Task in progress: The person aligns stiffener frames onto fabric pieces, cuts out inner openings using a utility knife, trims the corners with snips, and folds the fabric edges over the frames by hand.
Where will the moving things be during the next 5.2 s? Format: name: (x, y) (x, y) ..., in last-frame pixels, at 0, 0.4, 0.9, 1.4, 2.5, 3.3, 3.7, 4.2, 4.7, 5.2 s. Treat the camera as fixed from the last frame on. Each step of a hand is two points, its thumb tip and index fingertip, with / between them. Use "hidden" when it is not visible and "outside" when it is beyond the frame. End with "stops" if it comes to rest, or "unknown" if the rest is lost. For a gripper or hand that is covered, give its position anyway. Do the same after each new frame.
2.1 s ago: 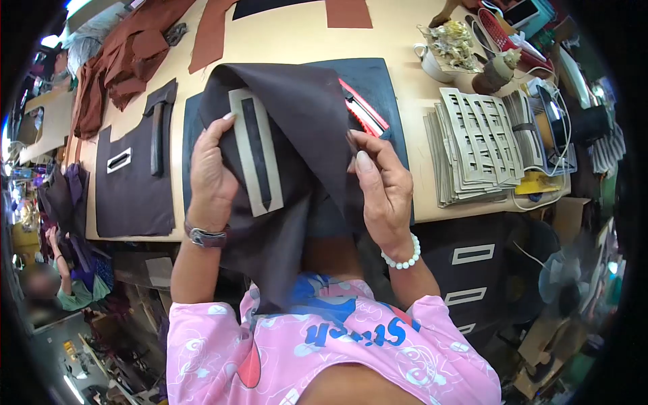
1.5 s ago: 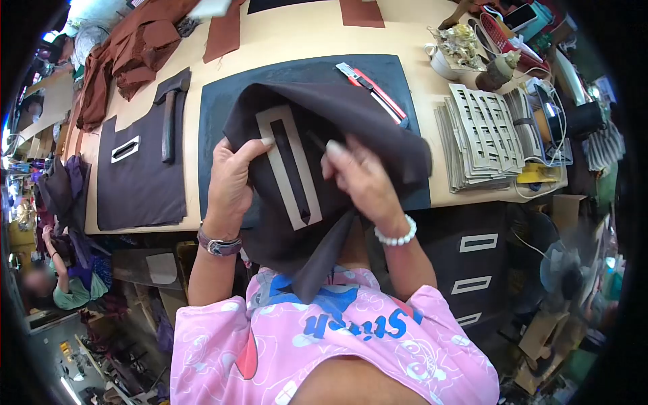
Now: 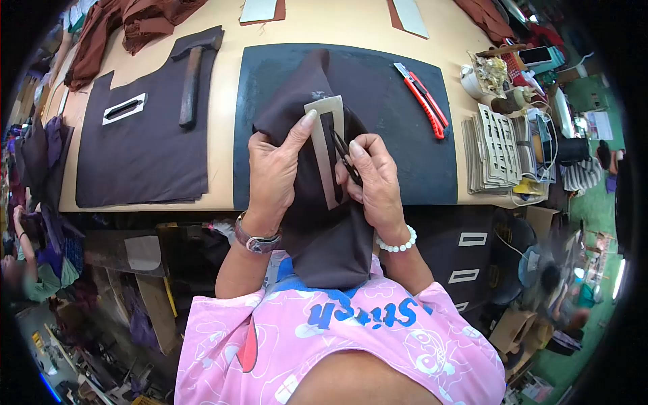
dark fabric panel with stiffener frame: (322, 167) (320, 162) (321, 165) (330, 158) (339, 178) (338, 183) (339, 193) (332, 186) (213, 174) (325, 186)
black thread snips: (346, 157) (343, 149) (344, 155) (346, 162) (353, 179) (435, 152) (440, 164) stops
left hand: (312, 114)/(313, 105) (316, 121)/(316, 115) (318, 125)/(321, 120) (328, 130)/(327, 120) (337, 154)/(335, 141) (325, 146)/(323, 135) (334, 150)/(335, 137) (328, 135)/(321, 116) (116, 171)/(127, 134) (298, 173)/(293, 143)
right hand: (357, 141)/(349, 148) (351, 134)/(349, 141) (347, 139)/(347, 144) (359, 147)/(349, 155) (363, 165)/(361, 168) (432, 149)/(441, 142) (358, 159)/(358, 147) (351, 106)/(360, 90) (285, 214)/(270, 164) (370, 178)/(359, 149)

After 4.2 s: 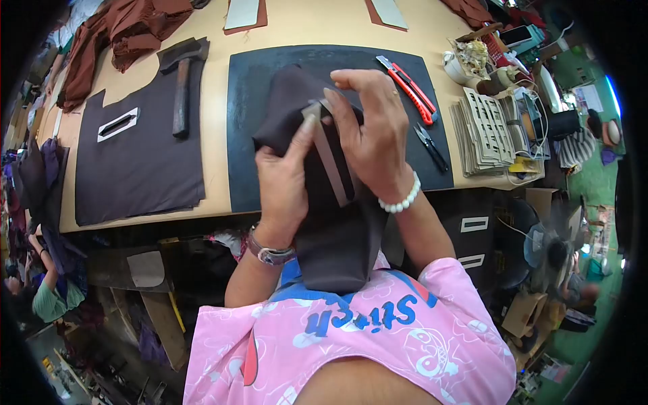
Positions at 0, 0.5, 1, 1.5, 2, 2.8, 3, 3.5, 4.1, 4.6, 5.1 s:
dark fabric panel with stiffener frame: (324, 172) (205, 163) (319, 179) (320, 191) (317, 197) (309, 204) (303, 198) (308, 195) (258, 95) (336, 102) (328, 122)
left hand: (315, 123)/(307, 108) (113, 166)/(123, 133) (290, 164)/(282, 134) (325, 173)/(329, 164) (318, 176)/(329, 168) (294, 176)/(293, 167) (276, 176)/(272, 167) (274, 180)/(264, 165) (317, 149)/(283, 111) (324, 141)/(330, 130) (337, 166)/(329, 153)
right hand: (333, 92)/(341, 76) (278, 197)/(260, 148) (362, 167)/(348, 139) (361, 175)/(351, 149) (362, 166)/(365, 143) (308, 164)/(314, 131) (323, 163)/(334, 129) (286, 171)/(286, 132) (326, 13)/(323, 10) (467, 121)/(501, 117) (360, 168)/(359, 152)

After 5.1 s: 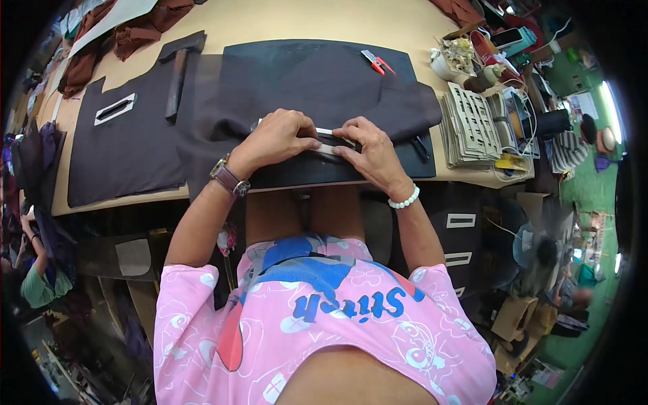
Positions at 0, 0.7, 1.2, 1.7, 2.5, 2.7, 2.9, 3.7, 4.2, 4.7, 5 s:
dark fabric panel with stiffener frame: (309, 106) (308, 112) (305, 118) (289, 122) (272, 111) (286, 109) (294, 109) (191, 79) (130, 17) (99, 61) (116, 109)
left hand: (316, 148)/(310, 136) (309, 151)/(315, 144) (270, 154)/(271, 146) (253, 153)/(251, 144) (248, 141)/(244, 120) (251, 69)/(241, 55) (289, 91)/(275, 64) (147, 101)/(154, 90) unknown
right hand: (339, 151)/(338, 135) (343, 143)/(348, 131) (322, 146)/(332, 118) (307, 145)/(316, 115) (267, 138)/(284, 102) (298, 71)/(299, 54) (313, 57)/(314, 38) outside unknown

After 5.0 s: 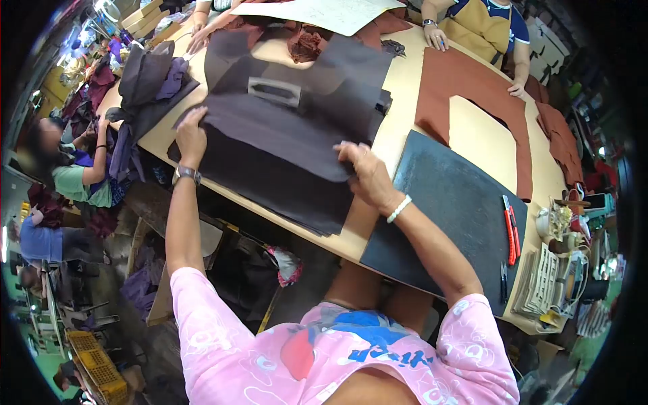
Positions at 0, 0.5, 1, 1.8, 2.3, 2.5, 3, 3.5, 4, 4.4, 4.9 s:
dark fabric panel with stiffener frame: (283, 111) (274, 128) (264, 134) (269, 140) (280, 139) (283, 143) (275, 141) stops
wooden-handled hammer: (360, 127) (360, 127) (360, 127) (360, 127) (360, 127) (358, 131) (354, 140) (388, 115) (350, 130) (364, 119) (364, 119)
left hand: (194, 125)/(206, 108) (190, 155)/(200, 138) (191, 162)/(201, 148) (264, 105)/(263, 96) (267, 109)/(262, 96) (293, 104)/(286, 84) (339, 137)/(340, 115) (351, 143)/(341, 115) (336, 145)/(338, 119) (331, 130)/(331, 108) (343, 125)/(341, 103)
right hand: (353, 174)/(345, 159) (331, 205)/(326, 188) (328, 206)/(321, 190) (311, 177)/(312, 162) (358, 124)/(362, 105) (368, 124)/(372, 104) (353, 135)/(379, 111) (378, 115)/(389, 106) (341, 127)/(357, 114) (348, 168)/(366, 142) (463, 357)/(471, 352)

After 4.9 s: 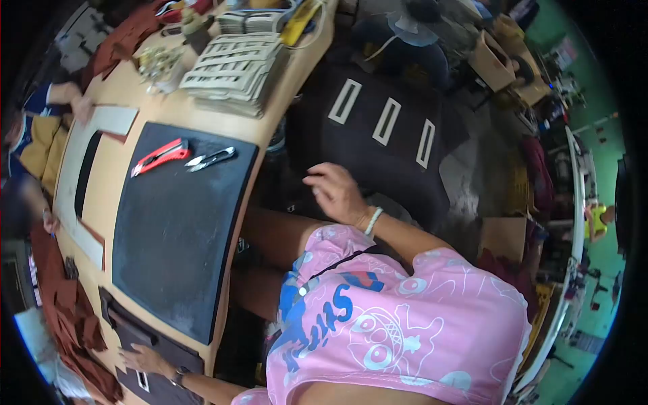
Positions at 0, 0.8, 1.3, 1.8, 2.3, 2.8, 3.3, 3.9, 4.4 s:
dark fabric panel with stiffener frame: (415, 152) (421, 145) (264, 231) (141, 339) (119, 325) (141, 305) (151, 294) (147, 294) (149, 316)
black thread snips: (212, 159) (212, 159) (212, 159) (212, 159) (212, 159) (220, 150) (194, 105) (181, 202) (181, 202)
red utility knife: (160, 157) (160, 157) (160, 157) (160, 157) (160, 157) (160, 157) (160, 157) (160, 157) (142, 166)
left hand: (130, 343)/(117, 346) (174, 258)/(153, 256) (243, 245)/(218, 223) (91, 306)/(82, 300) (131, 271)/(99, 278) (223, 240)/(192, 226) (231, 210)/(209, 192) (183, 274)/(150, 287) (176, 271)/(150, 276)
right hand: (318, 189)/(310, 181) (403, 171)/(401, 158) (258, 199)/(250, 198) (231, 293)/(226, 280) (186, 241)/(182, 225) (224, 150)/(223, 140) (210, 117)/(208, 115) (171, 169)/(165, 149) (146, 175)/(152, 164)

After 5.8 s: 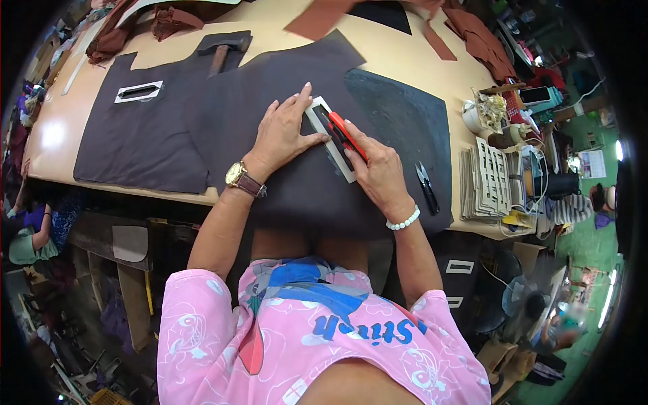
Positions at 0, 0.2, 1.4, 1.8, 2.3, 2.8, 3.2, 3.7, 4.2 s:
dark fabric panel with stiffener frame: (309, 142) (309, 140) (312, 141) (315, 143) (319, 144) (335, 151) (326, 152) (333, 158) (339, 165)
black thread snips: (427, 188) (427, 188) (427, 188) (427, 188) (427, 188) (427, 188) (427, 188) (432, 180) (460, 197)
red utility knife: (342, 132) (342, 131) (345, 129) (350, 144) (367, 172) (441, 143) (434, 122) (438, 132) (438, 132)
left hand: (326, 137)/(307, 82) (326, 136)/(306, 84) (330, 151)/(307, 95) (332, 151)/(306, 88) (332, 150)/(310, 89) (267, 100)/(239, 69) (234, 99)/(233, 89) (275, 108)/(269, 119) (296, 125)/(294, 118)
right hand: (351, 150)/(348, 121) (350, 148)/(347, 120) (360, 144)/(350, 129) (374, 167)/(361, 140) (384, 200)/(378, 170) (445, 150)/(447, 151) (441, 131)/(451, 127) (432, 185)/(437, 179) (464, 194)/(466, 192)

